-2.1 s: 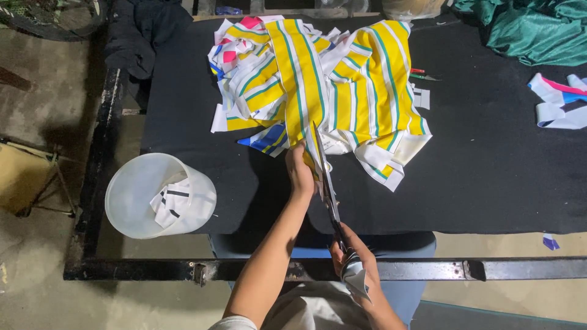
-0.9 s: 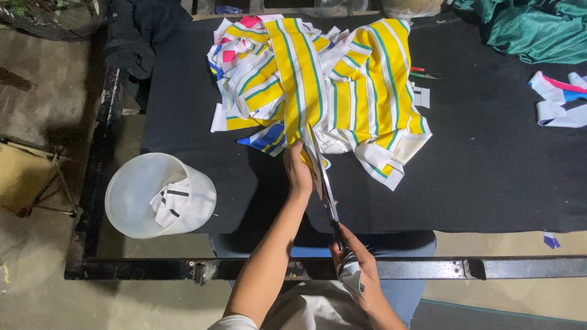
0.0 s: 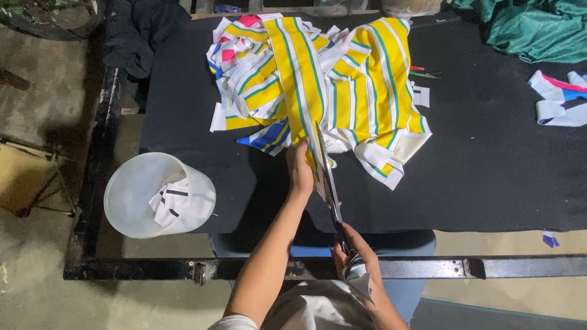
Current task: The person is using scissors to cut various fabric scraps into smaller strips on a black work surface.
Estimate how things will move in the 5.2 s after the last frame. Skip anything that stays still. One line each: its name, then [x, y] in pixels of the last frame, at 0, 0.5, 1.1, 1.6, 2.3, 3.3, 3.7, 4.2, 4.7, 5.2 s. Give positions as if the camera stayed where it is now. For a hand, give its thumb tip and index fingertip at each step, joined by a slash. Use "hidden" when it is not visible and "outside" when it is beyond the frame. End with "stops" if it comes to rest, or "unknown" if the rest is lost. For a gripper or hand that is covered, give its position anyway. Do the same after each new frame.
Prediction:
large tailor's scissors: [334, 204] [334, 203] [334, 203] [333, 204] [334, 204] [409, 177] [401, 156] [397, 156] [397, 157] [387, 150]
left hand: [305, 144]/[305, 138] [306, 142]/[302, 132] [307, 141]/[302, 132] [305, 141]/[303, 130] [306, 141]/[302, 132] [291, 125]/[296, 120] [304, 122]/[304, 118] [320, 125]/[307, 114] [319, 120]/[314, 119] [320, 116]/[317, 115]
right hand: [344, 251]/[336, 221] [341, 251]/[339, 222] [341, 251]/[337, 223] [343, 254]/[340, 224] [343, 253]/[340, 223] [406, 222]/[411, 196] [394, 188]/[412, 168] [383, 190]/[405, 165] [380, 192]/[405, 170] [365, 173]/[384, 153]

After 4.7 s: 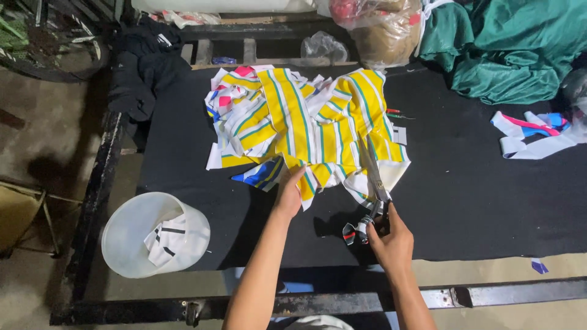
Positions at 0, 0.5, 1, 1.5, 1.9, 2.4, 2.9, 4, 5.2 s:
yellow striped fabric strip: [293, 132] [290, 128] [296, 132] [305, 152] [303, 166] [349, 72] [321, 153] [316, 130] [316, 133]
left hand: [308, 161]/[305, 159] [309, 158]/[307, 157] [326, 175]/[320, 170] [331, 196]/[326, 201] [326, 212]/[322, 215] [330, 58]/[334, 51] [334, 190]/[326, 208] [311, 152]/[303, 152] [334, 166]/[328, 164]
right hand: [368, 225]/[390, 204] [353, 209]/[368, 189] [347, 192]/[347, 192] [358, 216]/[353, 210] [349, 212]/[339, 204] [380, 97]/[375, 100] [363, 209]/[352, 205] [345, 168]/[344, 172] [365, 213]/[377, 204]

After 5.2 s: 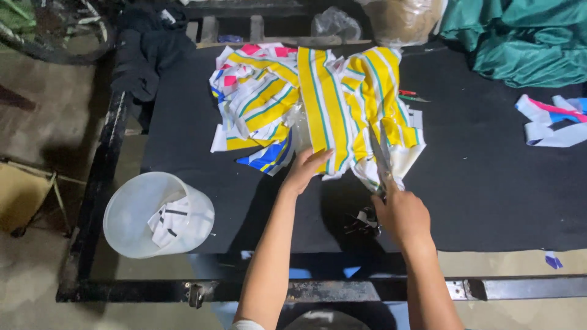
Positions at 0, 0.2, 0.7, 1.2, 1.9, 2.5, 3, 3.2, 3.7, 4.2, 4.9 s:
large tailor's scissors: [386, 182] [387, 183] [387, 183] [394, 194] [378, 209] [356, 214] [343, 195] [344, 188] stops
left hand: [343, 147]/[336, 146] [341, 145]/[336, 153] [334, 145]/[330, 154] [333, 144]/[330, 154] [322, 142]/[322, 137] [325, 146]/[326, 141] [324, 148]/[332, 148] [326, 150]/[328, 140] [323, 148]/[325, 138] [323, 148]/[322, 144] [322, 149]/[320, 142]
right hand: [373, 199]/[386, 189] [372, 210]/[384, 200] [372, 220]/[395, 199] [394, 222]/[404, 195] [402, 233]/[381, 237] [361, 266]/[352, 230] [350, 232]/[348, 204] [349, 224]/[345, 198] [348, 218]/[344, 188] [353, 229]/[345, 195] [343, 232]/[344, 196]

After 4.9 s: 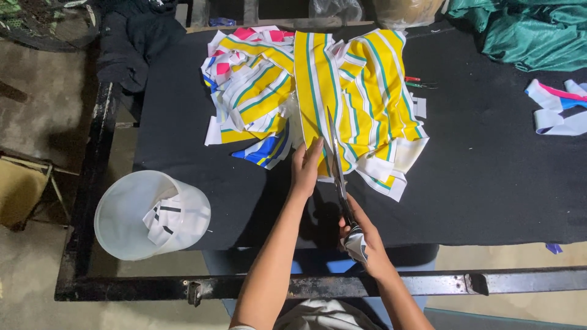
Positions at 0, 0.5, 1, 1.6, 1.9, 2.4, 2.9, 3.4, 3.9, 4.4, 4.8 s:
left hand: [321, 144]/[319, 136] [320, 145]/[318, 136] [318, 144]/[315, 135] [318, 144]/[316, 137] [317, 144]/[304, 140] [316, 141]/[317, 135] [317, 143]/[310, 137] [321, 147]/[320, 141] stops

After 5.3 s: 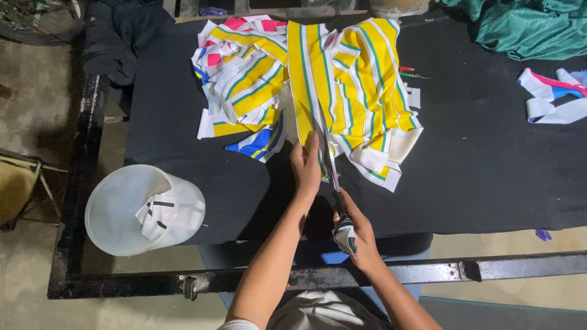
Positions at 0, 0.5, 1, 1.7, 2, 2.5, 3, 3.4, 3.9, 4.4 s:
large tailor's scissors: [335, 182] [335, 182] [334, 183] [333, 183] [364, 208] [416, 171] [416, 178] stops
yellow striped fabric strip: [312, 95] [312, 95] [312, 95] [312, 95] [308, 96] [306, 98] [308, 101] [311, 102] [319, 106] [326, 81]
left hand: [315, 139]/[314, 133] [315, 139]/[313, 134] [314, 140]/[312, 135] [314, 139]/[311, 131] [300, 131]/[300, 128] [296, 126]/[298, 133] [294, 129]/[292, 131] [301, 130]/[292, 113] [318, 167]/[324, 162] [320, 43]/[310, 60]
right hand: [339, 218]/[338, 187] [341, 219]/[340, 188] [345, 226]/[338, 188] [341, 225]/[336, 187] [372, 250]/[371, 217] [409, 211]/[424, 181] [346, 196]/[344, 181] [330, 175]/[323, 163] [368, 180]/[361, 173] [366, 59]/[372, 53]

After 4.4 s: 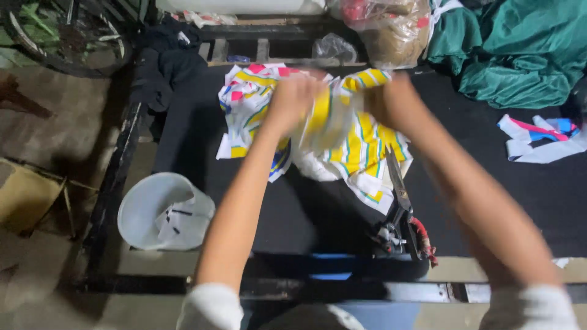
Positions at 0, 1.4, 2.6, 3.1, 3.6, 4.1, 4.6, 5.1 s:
yellow striped fabric strip: [326, 115] [306, 120] [314, 131] stops
left hand: [320, 86]/[313, 98] [314, 147]/[302, 142] [331, 151]/[320, 156] [327, 169]/[323, 162] [326, 174]/[320, 157] stops
right hand: [358, 100]/[363, 95] [336, 182]/[329, 177] [335, 175]/[336, 183] [350, 168]/[345, 173] [359, 168]/[354, 174] [349, 167]/[348, 176] stops

